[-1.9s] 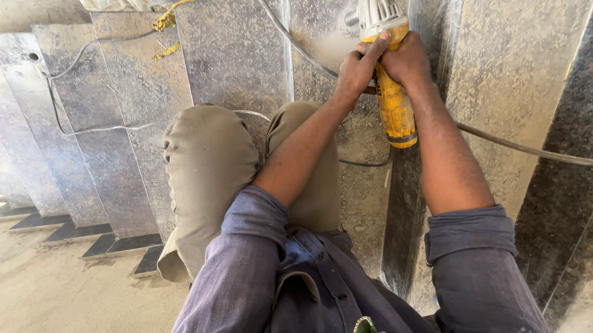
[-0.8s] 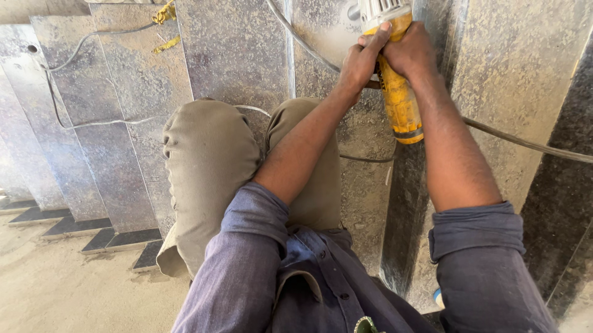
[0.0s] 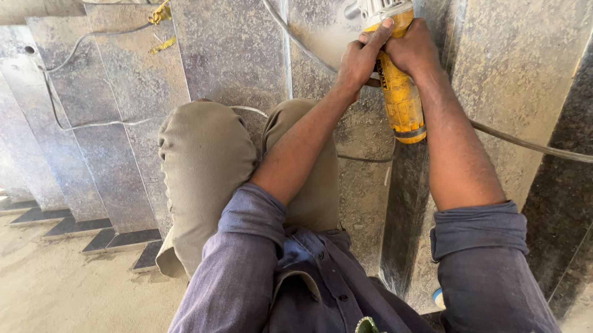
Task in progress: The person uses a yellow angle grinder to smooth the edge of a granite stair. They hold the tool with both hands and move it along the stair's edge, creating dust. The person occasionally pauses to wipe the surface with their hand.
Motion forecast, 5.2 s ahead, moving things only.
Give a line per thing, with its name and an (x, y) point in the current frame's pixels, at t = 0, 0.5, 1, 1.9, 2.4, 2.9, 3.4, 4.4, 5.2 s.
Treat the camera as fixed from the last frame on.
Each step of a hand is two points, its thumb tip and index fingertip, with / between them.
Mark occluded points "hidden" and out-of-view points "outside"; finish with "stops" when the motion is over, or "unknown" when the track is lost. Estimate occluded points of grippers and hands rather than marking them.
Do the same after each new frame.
left hand: (386, 24)/(378, 45) (394, 32)/(381, 58) (386, 31)/(379, 46) (392, 32)/(377, 54) (392, 22)/(381, 44) (402, 41)/(378, 64) (386, 33)/(375, 53) (396, 36)/(375, 60) (397, 36)/(381, 60)
right hand: (384, 37)/(399, 31) (383, 37)/(390, 35) (379, 39)/(385, 39) (375, 41)/(384, 41) (380, 36)/(387, 33) (374, 45)/(383, 45) (371, 43)/(380, 40) (367, 45)/(380, 43) (366, 44)/(381, 42)

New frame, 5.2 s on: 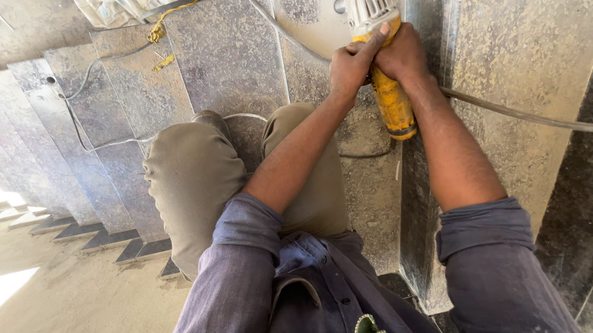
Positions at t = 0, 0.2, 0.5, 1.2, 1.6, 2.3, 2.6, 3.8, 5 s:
left hand: (385, 33)/(375, 58) (389, 35)/(373, 61) (380, 22)/(370, 52) (389, 25)/(370, 58) (371, 32)/(370, 58) (382, 24)/(374, 52) (374, 28)/(374, 50) (372, 39)/(370, 57) (387, 28)/(376, 51)
right hand: (356, 44)/(373, 39) (361, 45)/(374, 37) (363, 34)/(378, 30) (371, 38)/(377, 36) (361, 46)/(374, 40) (366, 40)/(381, 34) (364, 45)/(378, 34) (357, 49)/(373, 41) (369, 42)/(382, 37)

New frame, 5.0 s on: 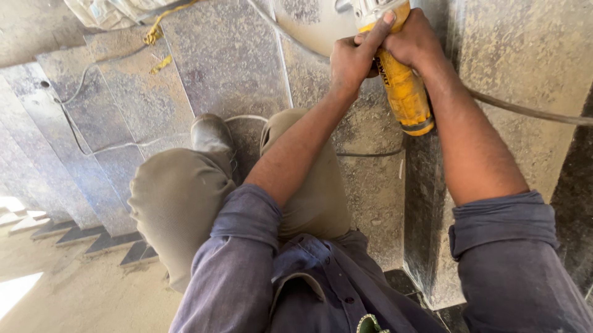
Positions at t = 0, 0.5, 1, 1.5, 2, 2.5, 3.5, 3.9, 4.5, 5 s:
left hand: (387, 20)/(376, 44) (375, 19)/(373, 47) (381, 16)/(374, 40) (379, 18)/(371, 36) (380, 19)/(371, 36) (375, 19)/(373, 47) (369, 23)/(372, 48) (390, 21)/(375, 48) (386, 16)/(375, 46) (390, 1)/(376, 25)
right hand: (368, 35)/(382, 28) (370, 32)/(382, 22) (371, 31)/(380, 20) (364, 35)/(378, 25) (367, 32)/(376, 18) (366, 28)/(378, 19) (362, 29)/(374, 20) (362, 37)/(373, 28) (364, 33)/(376, 24) (372, 23)/(380, 16)

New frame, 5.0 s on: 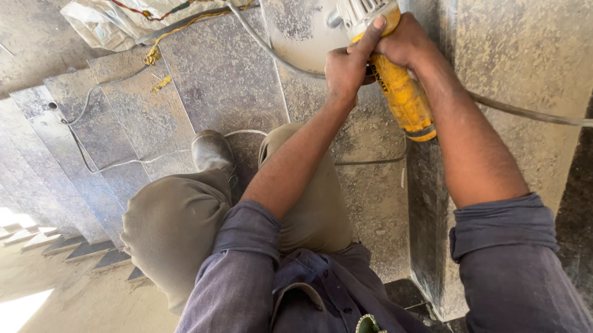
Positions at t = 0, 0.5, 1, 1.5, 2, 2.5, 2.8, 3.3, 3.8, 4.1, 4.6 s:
left hand: (378, 25)/(368, 45) (368, 34)/(368, 59) (382, 40)/(369, 64) (378, 30)/(368, 61) (374, 32)/(368, 62) (378, 32)/(368, 62) (382, 40)/(371, 69) (366, 34)/(369, 55) (383, 40)/(371, 64) (376, 38)/(369, 68) (380, 34)/(368, 48)

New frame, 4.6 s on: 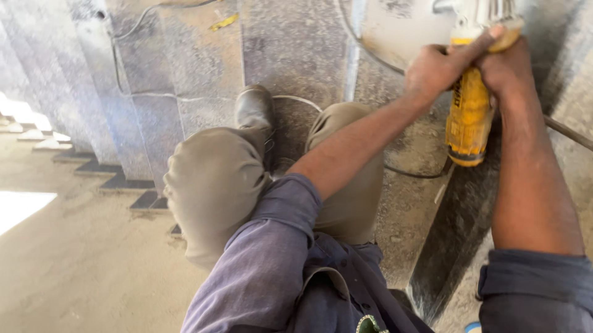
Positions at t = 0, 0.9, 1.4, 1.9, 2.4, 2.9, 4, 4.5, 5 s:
left hand: (495, 39)/(464, 51) (490, 33)/(461, 56) (493, 33)/(466, 61) (490, 41)/(460, 72) (480, 41)/(457, 71) (486, 50)/(455, 75) (495, 39)/(465, 50) (482, 32)/(463, 55) (485, 21)/(469, 53)
right hand: (465, 46)/(469, 37) (464, 44)/(474, 40) (463, 47)/(472, 38) (463, 49)/(470, 44) (460, 46)/(472, 40) (453, 54)/(468, 47) (479, 45)/(480, 37) (465, 44)/(517, 3) (474, 40)/(494, 23)

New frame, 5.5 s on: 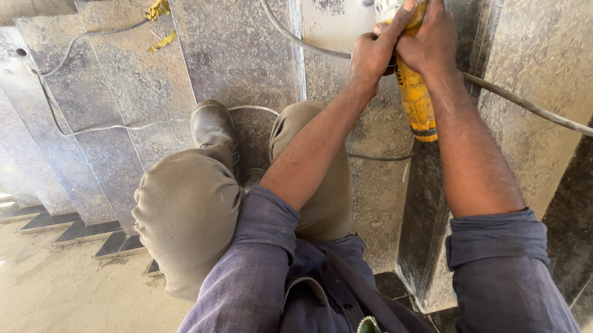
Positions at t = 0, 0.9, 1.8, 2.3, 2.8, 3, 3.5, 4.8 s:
left hand: (401, 17)/(396, 41) (402, 23)/(390, 47) (404, 23)/(390, 51) (409, 23)/(384, 43) (411, 24)/(380, 41) (413, 29)/(380, 38) (403, 29)/(383, 52) (405, 26)/(391, 53)
right hand: (390, 29)/(415, 7) (389, 32)/(417, 4) (387, 31)/(416, 7) (391, 35)/(403, 13) (391, 36)/(407, 17) (390, 38)/(403, 21) (377, 40)/(400, 14) (385, 38)/(399, 29)

